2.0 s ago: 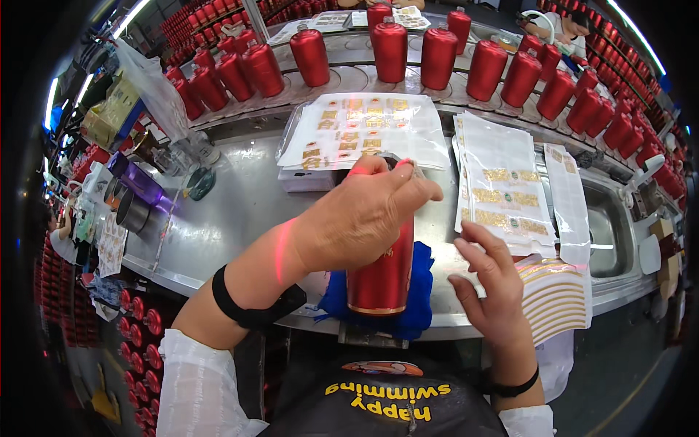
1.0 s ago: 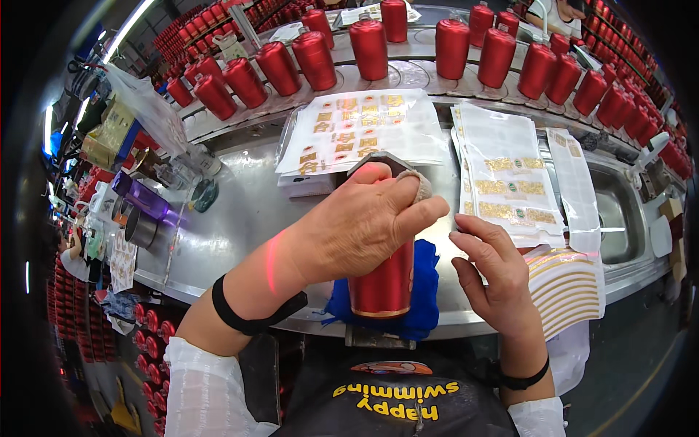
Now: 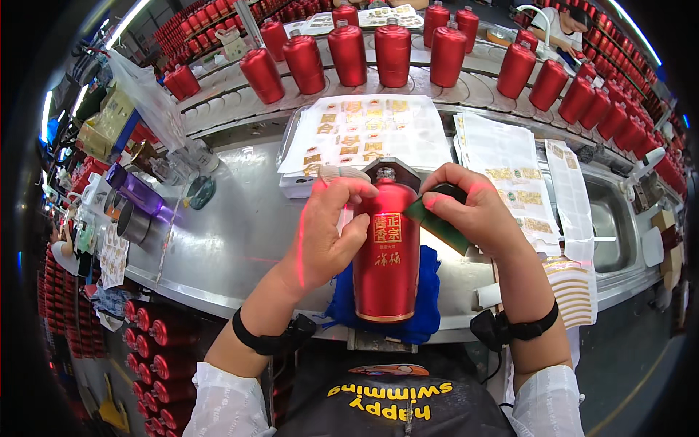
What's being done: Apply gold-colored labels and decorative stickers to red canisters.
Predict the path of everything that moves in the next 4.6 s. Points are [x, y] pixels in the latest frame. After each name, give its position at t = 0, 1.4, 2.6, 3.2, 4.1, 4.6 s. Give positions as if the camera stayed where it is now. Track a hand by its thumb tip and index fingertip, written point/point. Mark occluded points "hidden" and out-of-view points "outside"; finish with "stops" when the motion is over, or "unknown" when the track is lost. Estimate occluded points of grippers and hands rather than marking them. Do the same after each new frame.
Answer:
red canister: [387, 247] [384, 260] [403, 267] [397, 255] [393, 257] [396, 280]
dark green scraper card: [439, 219] [448, 216] [443, 207] [458, 226] [456, 236] [454, 242]
gold square-seal decal: [388, 238] [391, 246] hidden [399, 244] [398, 244] [410, 252]
left hand: [359, 218]/[369, 193] [384, 215]/[414, 197] [399, 233]/[426, 228] [360, 213]/[369, 193] [388, 232]/[386, 223] [405, 249]/[403, 240]
right hand: [426, 204]/[423, 198] [434, 199]/[433, 192] [427, 208]/[427, 195] [437, 211]/[435, 205] [443, 214]/[426, 203] [423, 241]/[428, 235]

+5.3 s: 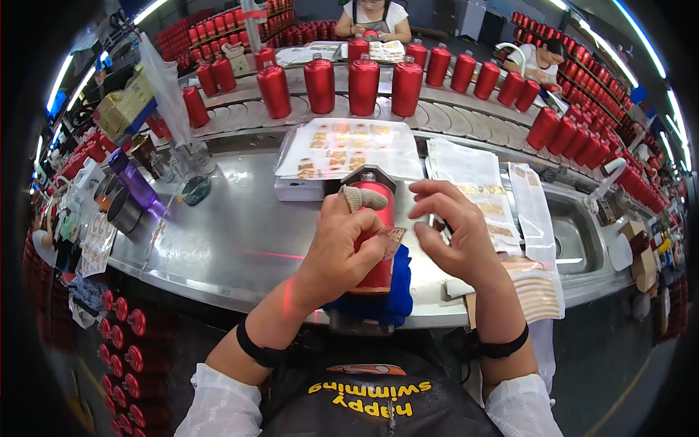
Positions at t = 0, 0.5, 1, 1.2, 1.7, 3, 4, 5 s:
dark green scraper card: [437, 226] hidden hidden hidden hidden [423, 218] [411, 225] [409, 232]
gold square-seal decal: [390, 239] [497, 167] [484, 174] [478, 177] [416, 224] [385, 236] [381, 232] [375, 231]
left hand: [384, 241]/[380, 237] [356, 261]/[350, 232] [367, 317]/[332, 235] [373, 311]/[337, 237] [377, 307]/[337, 234] [374, 214]/[358, 191] [376, 229]/[354, 190] [363, 216]/[352, 191]
right hand: [416, 226]/[416, 220] [498, 165]/[503, 169] [500, 172]/[503, 171] [480, 172]/[483, 169] [425, 218]/[431, 212] [396, 214]/[408, 211] [388, 226]/[403, 218] [379, 234]/[400, 222]

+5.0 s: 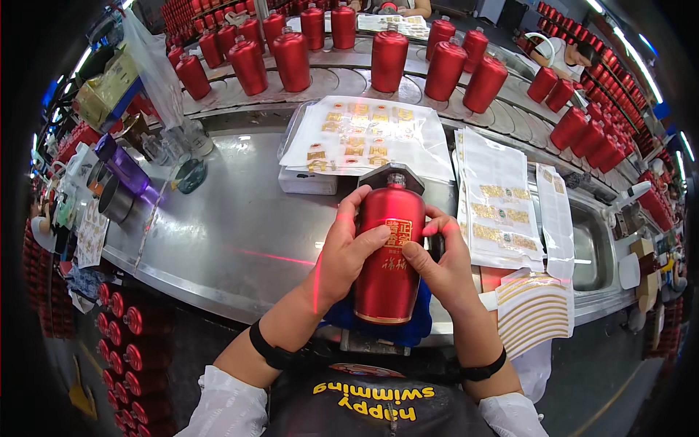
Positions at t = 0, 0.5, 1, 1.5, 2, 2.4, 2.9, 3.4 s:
dark green scraper card: [435, 246] [432, 244] [426, 221] [440, 261] [422, 282] [414, 209] [430, 186] hidden
left hand: [385, 226]/[371, 189] [381, 213]/[368, 187] [386, 218]/[371, 189] [389, 300]/[389, 235] [384, 316]/[353, 253] [385, 314]/[356, 253] [383, 324]/[356, 255] [365, 182]/[371, 183]
right hand: [401, 247]/[425, 231] [398, 247]/[423, 230] [426, 216]/[426, 204] [435, 270]/[431, 253] [409, 261]/[402, 247] [394, 234]/[388, 221] [412, 195]/[414, 179] [506, 146]/[497, 134]

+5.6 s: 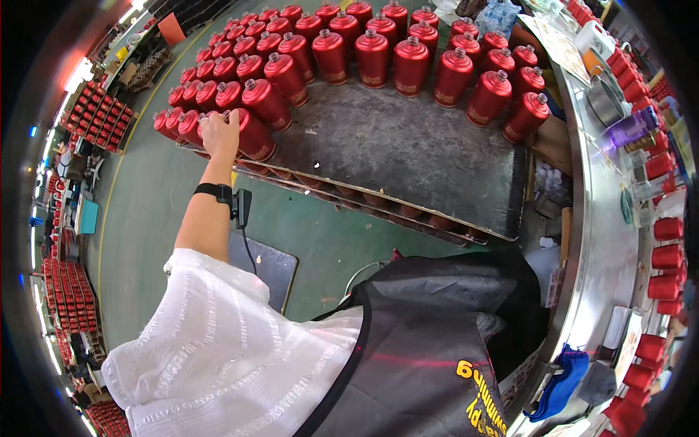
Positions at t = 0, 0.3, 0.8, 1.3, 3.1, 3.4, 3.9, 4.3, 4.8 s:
red canister: [251, 134] [270, 107] hidden hidden hidden hidden hidden hidden hidden
red canister: hidden hidden [615, 429] [574, 393] [584, 388] stops
gold two-character decal: hidden hidden hidden hidden [603, 392] [604, 391] [606, 393] outside outside
left hand: [236, 112]/[222, 117] [261, 77]/[250, 68] [579, 223]/[598, 212] [544, 392]/[599, 382] [551, 386]/[607, 371] [555, 389]/[610, 374] [555, 384]/[607, 370] stops

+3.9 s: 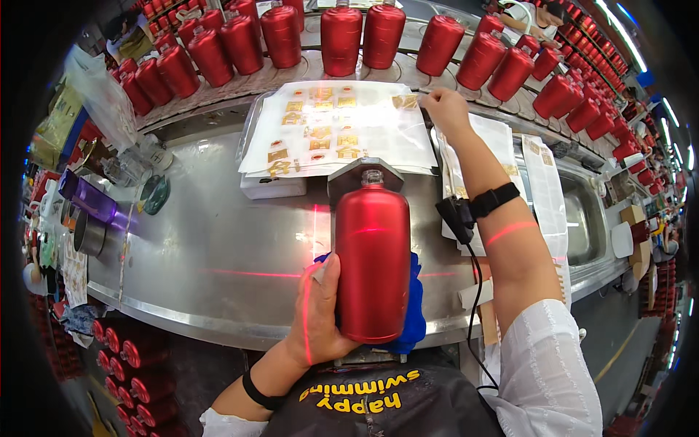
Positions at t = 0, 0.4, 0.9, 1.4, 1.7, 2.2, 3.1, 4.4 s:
red canister: [372, 262] [368, 264] [374, 264] [379, 261] [374, 262] [364, 261] [368, 261] [365, 250]
gold two-character decal: [405, 102] [502, 151] [515, 142] [472, 243] [458, 274] [373, 252] [377, 247] [372, 231]
left hand: [374, 315]/[334, 251] [374, 319]/[336, 254] [378, 318]/[337, 249] [372, 320]/[337, 259] [383, 323]/[343, 254] [366, 283]/[326, 212] [369, 264]/[336, 207] [363, 259]/[331, 203]
right hand: [422, 97]/[427, 101] [515, 151]/[520, 154] [524, 134]/[531, 135] [510, 221]/[527, 216] [495, 255]/[512, 244] [370, 214]/[383, 202] [364, 205]/[377, 191] [385, 253]/[401, 200]

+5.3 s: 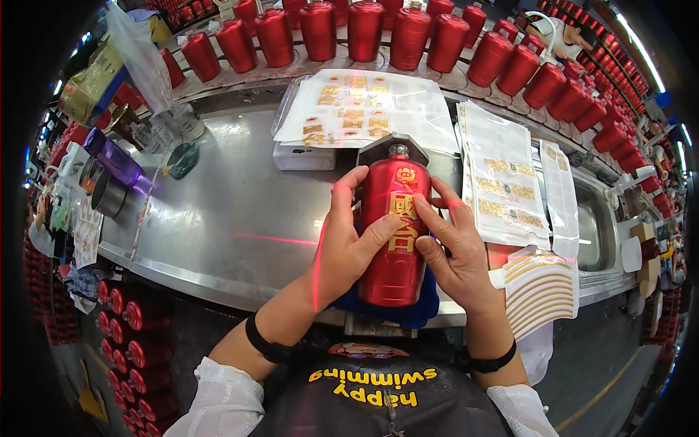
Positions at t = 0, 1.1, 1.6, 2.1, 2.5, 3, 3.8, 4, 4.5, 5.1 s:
red canister: [394, 229] [376, 220] [366, 217] [389, 232] [411, 249] [414, 246] [414, 248] [413, 247] [414, 249] [407, 248]
gold two-character decal: [402, 212] [444, 218] [579, 320] hidden hidden hidden hidden hidden hidden hidden
gold two-character decal: hidden hidden hidden hidden hidden [413, 106] [422, 97] [423, 99] [429, 92] [562, 157]
left hand: [395, 218]/[369, 169] [362, 215]/[354, 185] [329, 223]/[331, 195] [351, 251]/[347, 210] [379, 285]/[373, 231] [394, 302]/[386, 243] [394, 298]/[383, 240] [394, 300]/[384, 242] [393, 300]/[381, 242] [379, 300]/[368, 240]
right hand: [416, 243]/[416, 201] [466, 225]/[465, 220] [586, 318]/[585, 319] [606, 300]/[608, 292] [473, 112]/[444, 104] [427, 95]/[412, 84] [423, 85]/[417, 72] [413, 87]/[419, 76] [419, 73]/[419, 70] [553, 126]/[557, 127]

